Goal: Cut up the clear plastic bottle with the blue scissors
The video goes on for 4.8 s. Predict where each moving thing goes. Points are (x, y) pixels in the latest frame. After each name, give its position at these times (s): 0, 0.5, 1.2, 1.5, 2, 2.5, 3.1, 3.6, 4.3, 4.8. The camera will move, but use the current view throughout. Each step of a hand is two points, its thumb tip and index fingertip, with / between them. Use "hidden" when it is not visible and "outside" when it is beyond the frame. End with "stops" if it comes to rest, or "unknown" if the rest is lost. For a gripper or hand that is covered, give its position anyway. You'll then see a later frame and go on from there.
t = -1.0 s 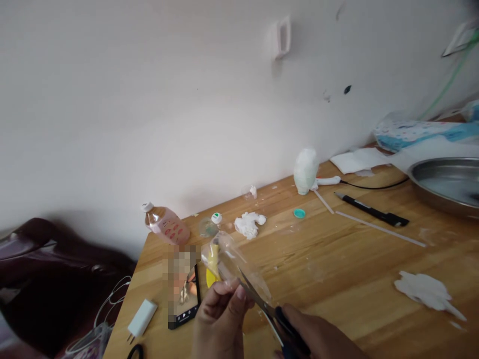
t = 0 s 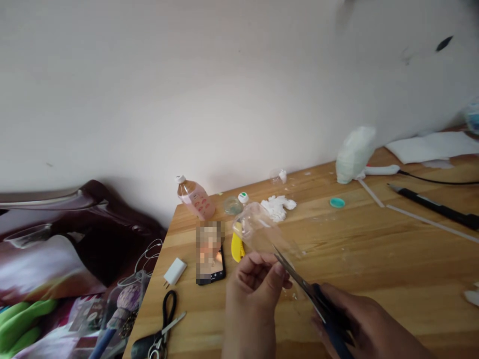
blue-handled scissors: hidden (316, 292) (315, 294) (313, 295) (314, 296) (314, 294) (313, 300) (319, 281) (316, 293) (314, 302)
clear plastic bottle piece: (262, 235) (259, 232) (263, 237) (263, 237) (260, 239) (258, 244) (252, 243) (239, 237) (253, 239) (242, 250)
left hand: (288, 264)/(277, 263) (282, 262)/(280, 265) (288, 265)/(285, 270) (289, 265)/(285, 270) (278, 257)/(283, 279) (277, 258)/(282, 285) (265, 254)/(269, 269) (244, 243)/(241, 247) (274, 262)/(263, 259) (275, 267)/(268, 270)

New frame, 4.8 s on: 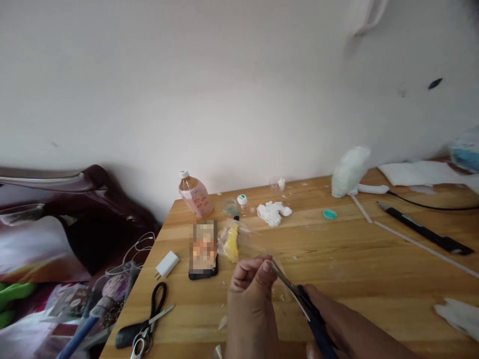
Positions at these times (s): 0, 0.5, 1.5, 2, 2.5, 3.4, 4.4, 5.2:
clear plastic bottle piece: (241, 245) (246, 245) (255, 250) (254, 249) (255, 248) (255, 248) stops
left hand: (270, 262)/(263, 266) (266, 260)/(259, 262) (277, 265)/(271, 269) (279, 265)/(273, 270) (280, 265)/(274, 270) (280, 265)/(272, 268) (286, 268)/(272, 269) (281, 266)/(271, 269)
right hand: (305, 350)/(307, 326) (301, 341)/(296, 320) (299, 347)/(297, 326) (292, 337)/(295, 323) (288, 326)/(296, 326) (295, 333)/(300, 327) (295, 328)/(293, 319) (292, 329)/(294, 323)

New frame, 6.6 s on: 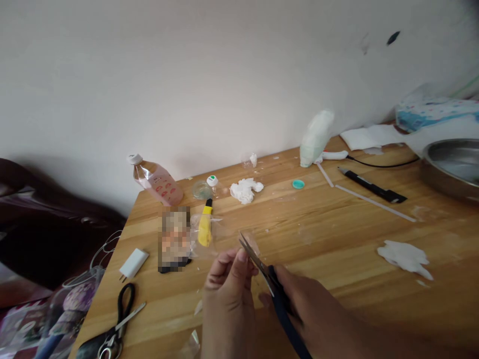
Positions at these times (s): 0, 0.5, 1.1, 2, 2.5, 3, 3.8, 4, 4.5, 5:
blue-handled scissors: (270, 279) (270, 278) (270, 274) (275, 269) (277, 269) (279, 269) (278, 268) (277, 265) (275, 264) (272, 265)
clear plastic bottle piece: (219, 236) (220, 233) (222, 229) (225, 218) (235, 223) (239, 226) (238, 223) (238, 220) (235, 217) (231, 216)
left hand: (249, 252)/(241, 251) (248, 251)/(237, 247) (245, 243)/(241, 245) (243, 242)/(241, 251) (242, 248)/(243, 256) (242, 250)/(244, 256) (245, 249)/(245, 257) (245, 245)/(243, 255) (249, 242)/(243, 247) (247, 240)/(244, 242)
right hand: (261, 296)/(268, 295) (263, 296)/(270, 297) (265, 286)/(274, 290) (271, 279)/(283, 279) (273, 278)/(285, 278) (276, 277)/(287, 279) (275, 277)/(284, 276) (274, 276)/(283, 276) (276, 284)/(279, 274) (271, 286)/(277, 272)

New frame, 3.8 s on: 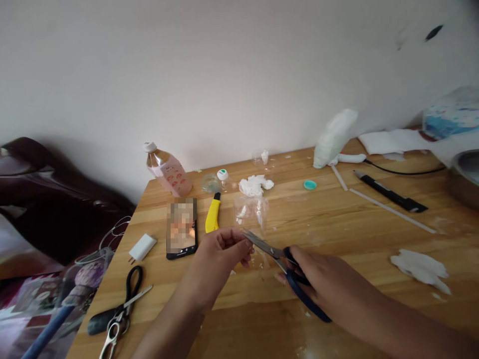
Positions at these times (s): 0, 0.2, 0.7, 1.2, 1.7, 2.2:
clear plastic bottle piece: (250, 216) (250, 213) (246, 210) (243, 209) (237, 205) (249, 206)
left hand: (255, 242)/(255, 250) (256, 238)/(253, 247) (260, 235)/(252, 240) (258, 233)/(254, 235) (256, 233)/(249, 235) (264, 240)/(263, 247)
right hand: (281, 273)/(290, 273) (281, 272)/(289, 272) (282, 280)/(286, 270) (278, 281)/(284, 268) (285, 290)/(294, 284) (291, 287)/(305, 280)

